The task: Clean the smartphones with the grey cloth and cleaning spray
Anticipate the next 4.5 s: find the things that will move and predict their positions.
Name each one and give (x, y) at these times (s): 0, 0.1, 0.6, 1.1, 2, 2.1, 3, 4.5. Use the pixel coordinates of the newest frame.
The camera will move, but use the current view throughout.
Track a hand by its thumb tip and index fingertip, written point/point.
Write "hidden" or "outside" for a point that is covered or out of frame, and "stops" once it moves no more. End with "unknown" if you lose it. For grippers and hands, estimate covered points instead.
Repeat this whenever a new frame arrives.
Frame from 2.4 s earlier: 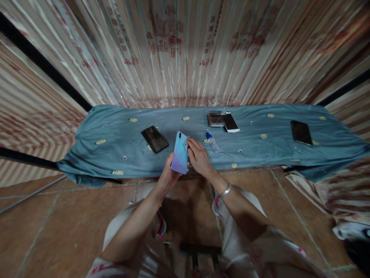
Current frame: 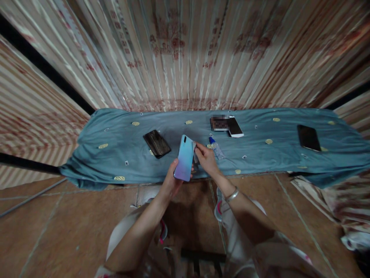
blue-purple gradient smartphone: (184, 158) (184, 158) (183, 156) (181, 155) (181, 154) (181, 154) (176, 150) (174, 149)
small grey cloth: (195, 151) (194, 149) (192, 152) (191, 153) (192, 156) (192, 157) (188, 169) (183, 164)
left hand: (177, 158)/(188, 160) (176, 158)/(187, 159) (175, 156)/(186, 156) (173, 156)/(184, 155) (173, 155)/(182, 155) (173, 155)/(181, 154) (167, 151)/(180, 150) (174, 151)/(183, 153)
right hand: (195, 148)/(190, 143) (194, 149)/(189, 146) (194, 153)/(187, 149) (192, 153)/(187, 156) (190, 152)/(191, 159) (189, 154)/(189, 160) (185, 161)/(186, 167) (187, 167)/(177, 160)

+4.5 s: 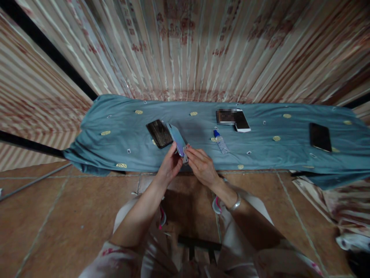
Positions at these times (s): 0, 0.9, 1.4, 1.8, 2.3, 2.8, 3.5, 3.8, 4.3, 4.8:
blue-purple gradient smartphone: (177, 140) (184, 136) (188, 138) (192, 142) (196, 146) (194, 146) (196, 147) (198, 148) (204, 152) (202, 152)
small grey cloth: (186, 155) (185, 160) (188, 159) (196, 153) (205, 145) (202, 147) (207, 144) (212, 143) (213, 137) (208, 142)
left hand: (176, 142)/(186, 144) (186, 146)/(187, 144) (183, 148)/(190, 145) (193, 154)/(190, 145) (198, 158)/(190, 146) (195, 157)/(187, 145) (197, 159)/(189, 145) (199, 161)/(191, 145) (202, 168)/(196, 149) (202, 167)/(198, 152)
right hand: (189, 158)/(180, 151) (187, 156)/(184, 149) (188, 153)/(187, 147) (195, 144)/(194, 142) (206, 135)/(204, 136) (202, 139)/(200, 140) (209, 136)/(206, 138) (212, 134)/(208, 138) (213, 133)/(210, 136) unknown

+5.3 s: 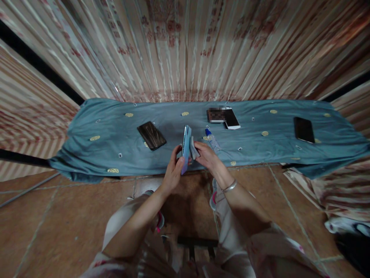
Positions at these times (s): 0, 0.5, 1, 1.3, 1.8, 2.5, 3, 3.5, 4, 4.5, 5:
blue-purple gradient smartphone: (186, 150) (180, 147) (180, 149) (179, 151) (168, 147) (165, 145) (168, 147) (174, 147) (182, 157) (182, 159) (181, 156)
small grey cloth: (194, 148) (189, 152) (188, 154) (186, 155) (180, 168) (180, 173) (189, 154) (176, 158) (180, 154) (181, 148) (179, 149)
left hand: (183, 157)/(182, 145) (176, 151)/(179, 145) (180, 152)/(177, 140) (180, 153)/(170, 139) (171, 147)/(152, 135) (177, 150)/(147, 132) (166, 143)/(161, 137) (170, 144)/(178, 146) (178, 149)/(184, 150) (178, 149)/(184, 147) (179, 150)/(180, 145)
right hand: (189, 143)/(191, 147) (184, 147)/(185, 151) (182, 149)/(183, 153) (179, 151)/(182, 157) (175, 160)/(178, 165) (174, 163)/(179, 170) (190, 147)/(185, 152) (180, 162)/(170, 149) (184, 155)/(175, 148) stops

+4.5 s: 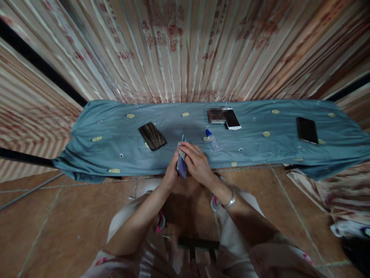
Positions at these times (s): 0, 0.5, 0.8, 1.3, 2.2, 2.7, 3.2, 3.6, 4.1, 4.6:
small grey cloth: (181, 148) (179, 149) (182, 145) (187, 140) (189, 141) (187, 139) (189, 143) (189, 145) stops
left hand: (178, 150)/(184, 148) (179, 151)/(181, 145) (185, 154)/(179, 144) (187, 157)/(183, 146) (182, 156)/(181, 146) (185, 156)/(182, 147) (182, 155)/(179, 145) (184, 154)/(176, 143) (180, 153)/(175, 142) (184, 154)/(180, 142)
right hand: (187, 154)/(176, 148) (185, 155)/(174, 147) (188, 152)/(178, 140) (190, 146)/(184, 134) (190, 146)/(184, 137) (190, 146)/(185, 134) (187, 147)/(183, 139) (186, 145)/(183, 141) (183, 148)/(181, 149) (185, 148)/(184, 150)

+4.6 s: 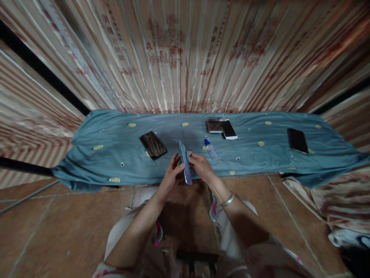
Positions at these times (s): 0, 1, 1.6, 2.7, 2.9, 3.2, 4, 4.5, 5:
blue-purple gradient smartphone: (184, 162) (184, 165) (168, 157) (165, 155) (170, 157) (173, 158) (181, 166) (185, 170) (184, 170)
small grey cloth: (189, 157) (185, 159) (181, 173) (181, 172) (182, 171) (183, 170) (186, 165) (189, 159) (189, 162)
left hand: (185, 163)/(181, 152) (186, 169)/(171, 148) (171, 158)/(150, 144) (175, 160)/(151, 148) (177, 161)/(155, 149) (178, 160)/(161, 149) (190, 173)/(170, 149) (196, 177)/(173, 151) (195, 178)/(172, 149)
right hand: (185, 158)/(185, 159) (183, 161)/(180, 164) (179, 169)/(176, 174) (179, 171)/(174, 164) (179, 170)/(175, 164) (181, 167)/(176, 162) (183, 162)/(180, 159) (186, 156)/(184, 157) (185, 158)/(184, 159)

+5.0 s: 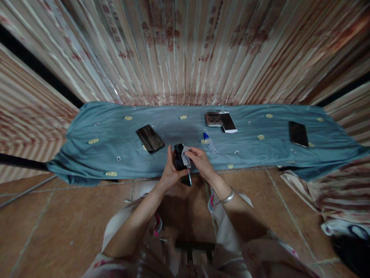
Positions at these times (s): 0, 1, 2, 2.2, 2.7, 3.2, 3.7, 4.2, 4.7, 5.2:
blue-purple gradient smartphone: (182, 164) (180, 159) (174, 160) (170, 157) (165, 153) (164, 156) (172, 162) (183, 169) stops
small grey cloth: (186, 156) (184, 157) (175, 168) (175, 170) (173, 175) (176, 171) (178, 160) (180, 152) (182, 153) (184, 157)
left hand: (192, 171)/(170, 143) (182, 159)/(164, 144) (172, 149)/(167, 147) (167, 146)/(165, 146) (156, 141)/(164, 145) (152, 142)/(164, 143) (163, 144)/(174, 147) (177, 151)/(182, 153) (179, 153)/(184, 154) (183, 155)/(184, 152)
right hand: (183, 152)/(182, 153) (181, 153)/(180, 156) (174, 165)/(170, 159) (173, 168)/(169, 160) (171, 175)/(167, 162) (175, 170)/(169, 161) (178, 163)/(170, 159) (181, 156)/(173, 150) (185, 155)/(175, 151) (187, 158)/(178, 156)

